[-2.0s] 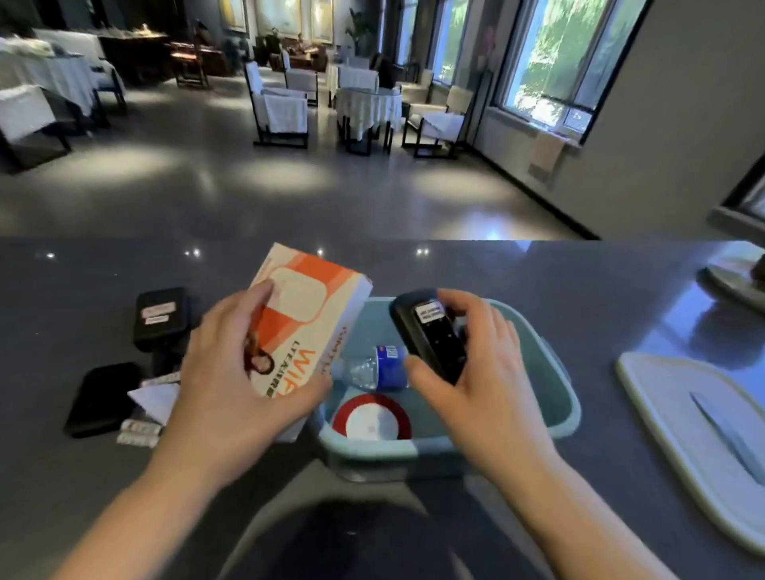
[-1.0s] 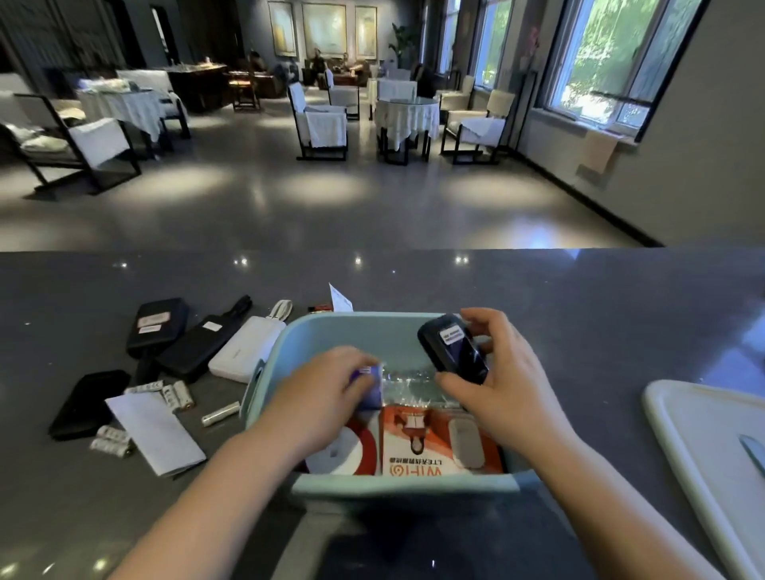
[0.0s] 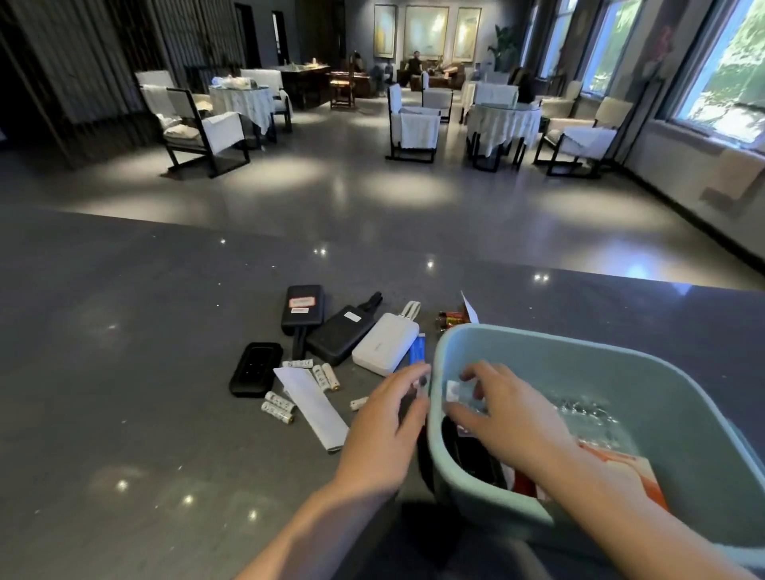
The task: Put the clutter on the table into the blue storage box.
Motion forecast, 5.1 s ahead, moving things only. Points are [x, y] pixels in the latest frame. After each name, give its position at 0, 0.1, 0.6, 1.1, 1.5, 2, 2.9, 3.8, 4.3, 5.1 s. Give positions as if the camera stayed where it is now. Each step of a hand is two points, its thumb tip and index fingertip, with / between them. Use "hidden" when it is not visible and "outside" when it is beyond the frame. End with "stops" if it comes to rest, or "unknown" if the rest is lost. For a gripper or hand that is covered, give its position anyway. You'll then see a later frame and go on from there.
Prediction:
folded white paper: [312, 407] [312, 407] [312, 407] [312, 407] [312, 407] [312, 407] [312, 407] [312, 407] [312, 407] [304, 374]
pair of white batteries: [279, 407] [279, 407] [279, 407] [289, 410] [284, 417] [282, 379] [503, 432] [514, 438] [520, 442] [520, 442]
single white battery: [360, 403] [360, 403] [360, 403] [362, 403] [354, 406] [359, 386] [590, 402] [455, 406] hidden hidden
left hand: [426, 394]/[433, 366] [372, 396]/[383, 373] [292, 426]/[272, 382] [303, 414]/[288, 385] [297, 415]/[287, 397] [307, 386]/[295, 357] [514, 462]/[541, 434] [442, 380]/[443, 356] [247, 400]/[249, 370] [270, 386]/[257, 354]
right hand: [446, 401]/[458, 375] [426, 376]/[423, 346] [338, 396]/[351, 372] [351, 403]/[358, 381] [341, 406]/[347, 382] [344, 396]/[352, 354] [576, 417]/[584, 376] [438, 411]/[457, 399] [299, 422]/[295, 380] [296, 409]/[319, 354]

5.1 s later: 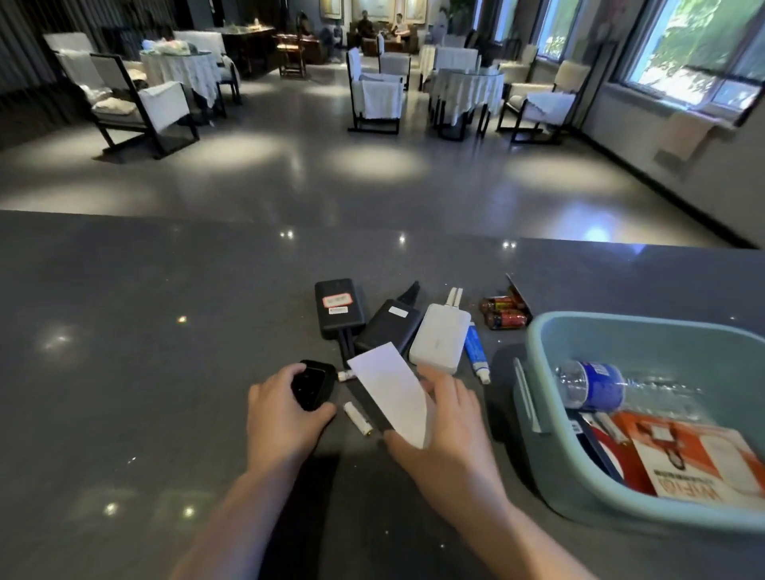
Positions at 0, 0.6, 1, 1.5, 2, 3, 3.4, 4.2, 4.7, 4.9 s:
plain black pocket router: [312, 384] [650, 361] [657, 415] [619, 447] [596, 450] stops
folded white paper: [392, 391] outside outside [723, 366] [641, 347] [604, 360] [608, 360] [617, 361] stops
pair of white batteries: [347, 375] [347, 375] [347, 375] [347, 375] [347, 375] [347, 375] [347, 375] [354, 374] [353, 417] [358, 420]
pair of white batteries: [390, 383] [390, 383] [390, 383] [390, 383] [390, 383] [390, 383] [390, 383] [380, 385] [379, 415] [380, 416]
left hand: [329, 402]/[305, 367] [659, 405]/[634, 328] [667, 457]/[634, 385] [640, 443]/[574, 392] [603, 365]/[577, 317] [605, 366]/[579, 324] [518, 397]/[515, 372] [354, 374]/[355, 364] [351, 420]/[344, 384] [360, 441]/[352, 380]
right hand: [390, 432]/[407, 365] [755, 357]/outside outside [715, 410]/[733, 354] [672, 343]/[669, 334] [641, 350]/[629, 340] [630, 360]/[625, 346] [375, 384]/[371, 368] [372, 416]/[371, 404] [374, 413]/[377, 398]

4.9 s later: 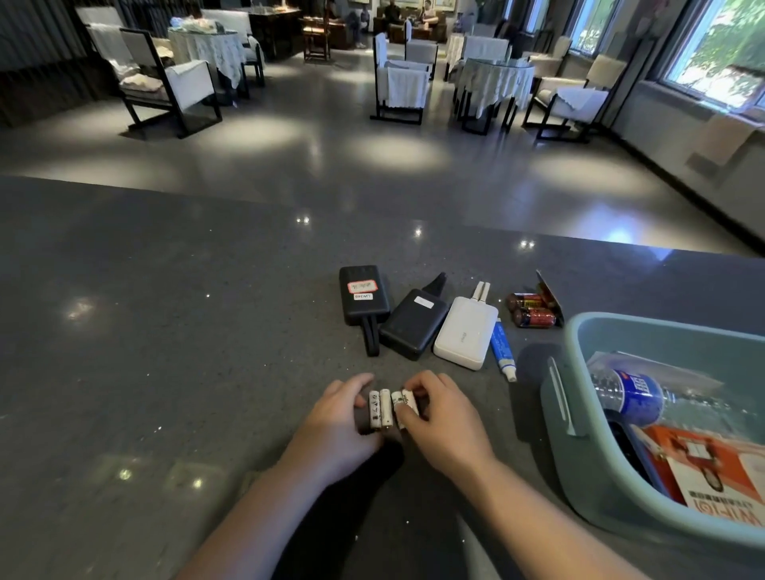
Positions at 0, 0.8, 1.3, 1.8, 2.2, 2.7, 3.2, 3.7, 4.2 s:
pair of white batteries: [380, 408] [392, 399] [611, 387] [656, 396] [623, 396] hidden hidden hidden hidden
pair of white batteries: [404, 405] [437, 404] [733, 415] [658, 446] [648, 442] stops
white power bank: [466, 331] [466, 331] [466, 331] [466, 331] [466, 331] [466, 331] [466, 331] [467, 313] [460, 317]
left hand: [384, 429]/[377, 367] [418, 425]/[400, 377] [647, 423]/[611, 358] [693, 425]/[659, 364] [638, 422]/[636, 370] [663, 402]/[610, 377] [616, 339]/[601, 334] [428, 318]/[420, 295] [429, 322]/[414, 293]
right hand: [398, 402]/[402, 387] [413, 426]/[432, 384] [704, 440]/[718, 390] [665, 471]/[621, 416] [664, 424]/[657, 391] [689, 384]/[689, 362] [662, 368]/[661, 345] [459, 320]/[482, 285] [443, 316]/[476, 308]

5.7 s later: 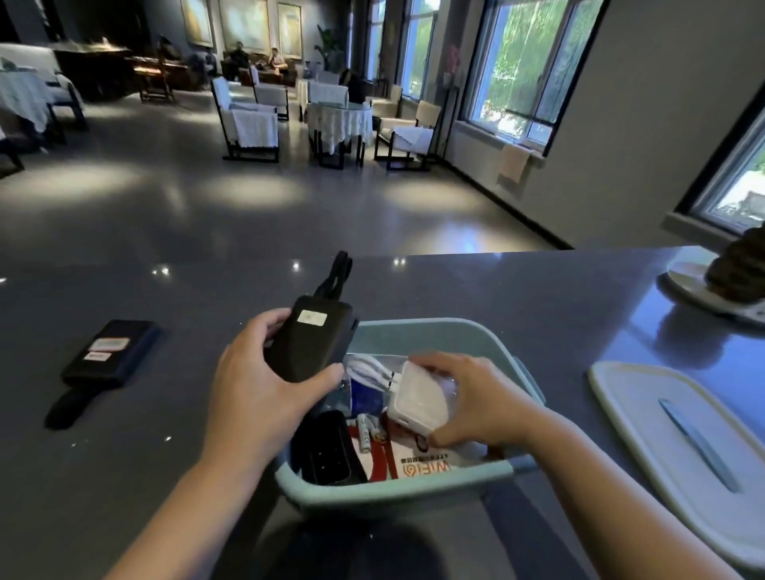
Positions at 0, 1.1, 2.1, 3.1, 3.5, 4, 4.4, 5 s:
white power bank: [420, 399] [470, 438] [470, 438] [470, 438] hidden hidden hidden hidden
black power bank with one white sticker: [311, 340] [422, 333] [437, 416] [506, 385] stops
pack of large red batteries: [301, 327] [301, 327] [301, 327] [301, 327] [301, 327] [308, 330] [309, 332] [334, 328]
yellow card pack of batteries: [319, 313] [319, 313] [319, 313] [319, 313] [319, 313] [321, 316] [345, 293] [384, 385]
blue storage box: [412, 413] [412, 413] [409, 411] [457, 396] stops
left hand: [344, 376]/[299, 313] [415, 347]/[398, 333] [303, 376]/[293, 335] [351, 374]/[342, 342] [267, 341]/[274, 323] [314, 345]/[303, 317] [317, 347]/[302, 320] [359, 358]/[325, 314]
right hand: [424, 440]/[408, 354] [444, 315]/[428, 310] [455, 450]/[405, 387] [522, 378]/[524, 346] [354, 317]/[345, 301] [301, 319]/[332, 313] [360, 284]/[363, 290] [402, 373]/[413, 388]

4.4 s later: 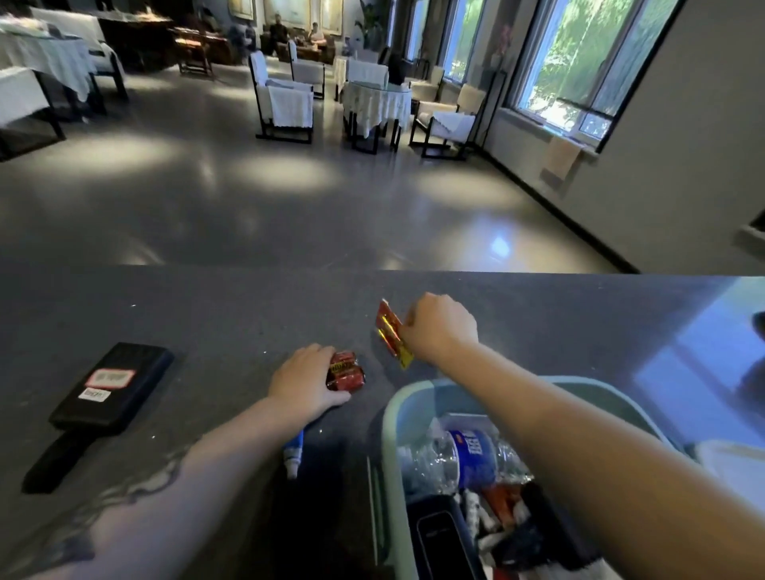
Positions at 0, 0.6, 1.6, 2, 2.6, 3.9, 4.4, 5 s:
black power bank with red-bordered sticker: [112, 386] [112, 386] [112, 386] [112, 386] [112, 386] [392, 479] [585, 496] [647, 520]
pack of large red batteries: [344, 372] [402, 439] [450, 453] [426, 451] [432, 447] stops
yellow card pack of batteries: [393, 334] [448, 488] stops
small blue tube: [293, 453] [293, 453] [293, 453] [293, 453] [293, 453] [505, 535] outside hidden
left hand: [353, 394]/[336, 355] [434, 486]/[386, 409] [430, 482]/[390, 426] [416, 496]/[384, 439] [148, 469]/[136, 435] [432, 519]/[367, 406] [590, 544]/[506, 404] [622, 554]/[595, 436]
right hand: [413, 324]/[415, 332] [472, 471]/[490, 499] [435, 444]/[445, 418] [421, 426]/[434, 413] [226, 484]/[239, 435] [533, 567]/[522, 528] outside [679, 490]/[688, 479]

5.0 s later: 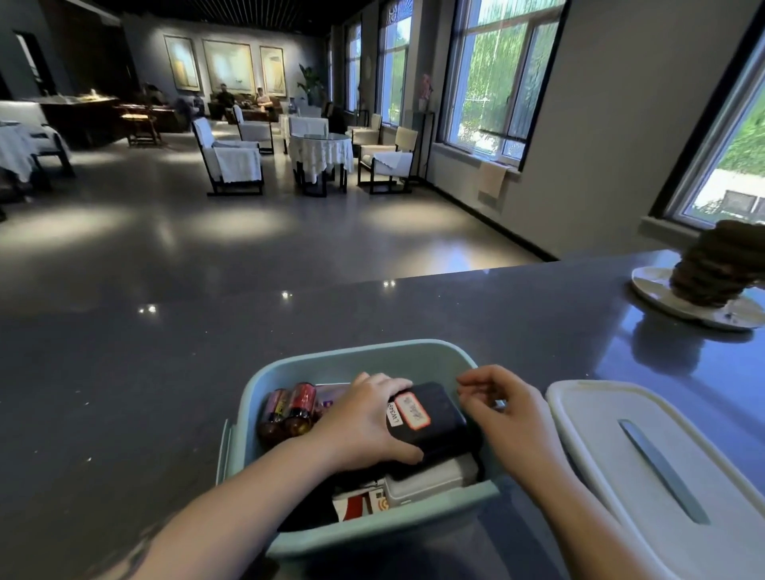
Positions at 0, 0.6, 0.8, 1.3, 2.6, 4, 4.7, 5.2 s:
black power bank with red-bordered sticker: [421, 416] [421, 419] [453, 418] [453, 418] hidden hidden hidden hidden
white lid with blue handle: [661, 471] [661, 471] [661, 471] [659, 480] [415, 364] [364, 427] [365, 428] [389, 427]
left hand: [426, 455]/[418, 376] [432, 455]/[418, 379] [472, 404]/[468, 374] [547, 434]/[531, 392] [264, 356]/[272, 319] [459, 413]/[439, 366] [404, 410]/[399, 372] [286, 450]/[253, 427]
right hand: [466, 399]/[460, 386] [457, 412]/[445, 395] [517, 407]/[504, 391] [661, 467]/[672, 447] [429, 354]/[416, 339] [475, 407]/[476, 401] [454, 406]/[447, 369] [349, 436]/[347, 389]

